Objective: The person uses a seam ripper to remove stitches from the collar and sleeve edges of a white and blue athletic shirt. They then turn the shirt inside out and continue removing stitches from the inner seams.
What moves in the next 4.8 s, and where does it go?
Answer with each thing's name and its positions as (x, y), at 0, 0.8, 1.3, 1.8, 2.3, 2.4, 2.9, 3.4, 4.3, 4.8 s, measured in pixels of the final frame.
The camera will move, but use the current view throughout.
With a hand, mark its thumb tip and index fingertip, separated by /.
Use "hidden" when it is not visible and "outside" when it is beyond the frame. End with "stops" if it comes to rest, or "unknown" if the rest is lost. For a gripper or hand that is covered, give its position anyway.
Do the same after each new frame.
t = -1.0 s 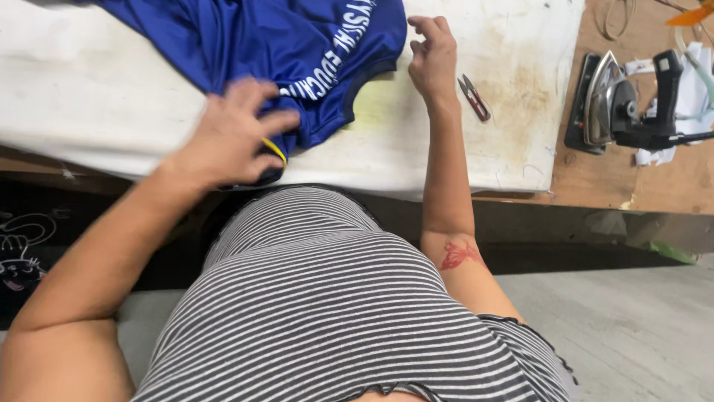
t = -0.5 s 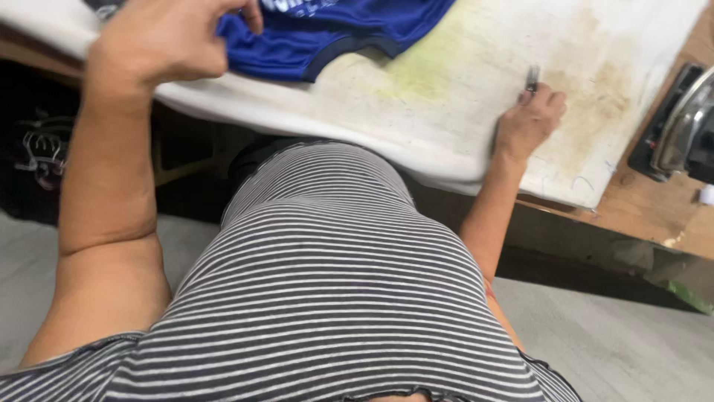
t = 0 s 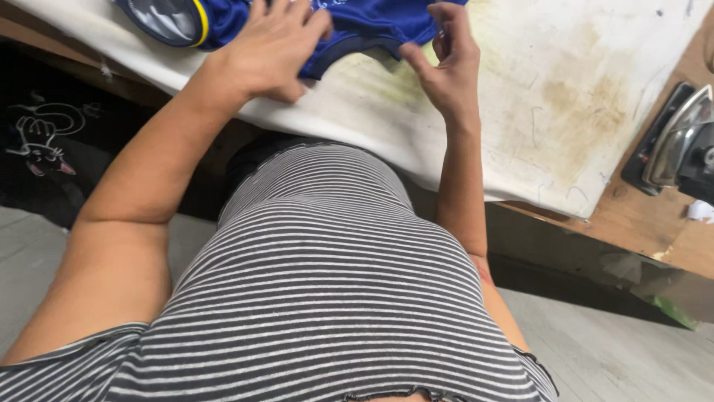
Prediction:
blue athletic shirt with white lettering: (312, 20) (308, 7) (316, 20) (279, 28) (264, 29) (263, 31) (264, 33) (270, 33) (265, 32) (278, 27)
small red-handled thread snips: (442, 36) outside (539, 7) (451, 45) (420, 69) (414, 65) (441, 58) (422, 47) (409, 68) (456, 36)
left hand: (313, 52)/(326, 43) (291, 37)/(292, 36) (276, 51)/(278, 34) (408, 60)/(402, 43) (387, 44)/(383, 44) (387, 44)/(383, 43) (388, 54)/(384, 50) (378, 66)/(374, 63) (378, 58)/(373, 56) (358, 122)/(369, 116)
right hand: (424, 41)/(437, 25) (302, 13)/(310, 7) (502, 23)/(504, 23) (435, 34)/(440, 18) (408, 70)/(423, 67) (403, 69)/(417, 65) (429, 60)/(436, 63) (411, 47)/(422, 41) (402, 75)/(413, 68) (437, 33)/(453, 29)

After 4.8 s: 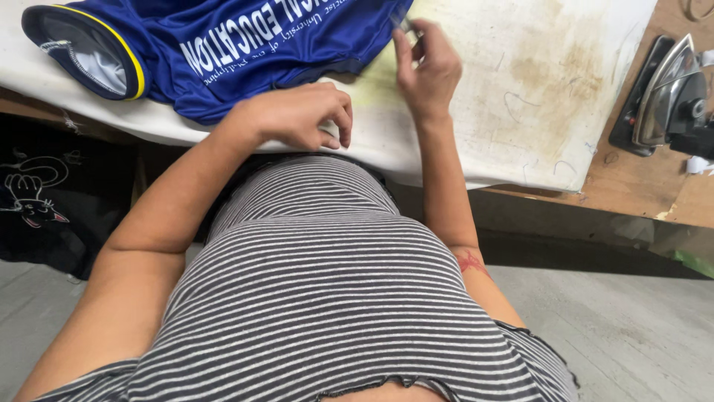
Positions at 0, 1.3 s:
blue athletic shirt with white lettering: (234, 45) outside
small red-handled thread snips: (408, 28) (329, 29)
left hand: (331, 126)/(341, 118) (277, 27)/(285, 10)
right hand: (395, 25)/(411, 18) (317, 24)/(323, 16)

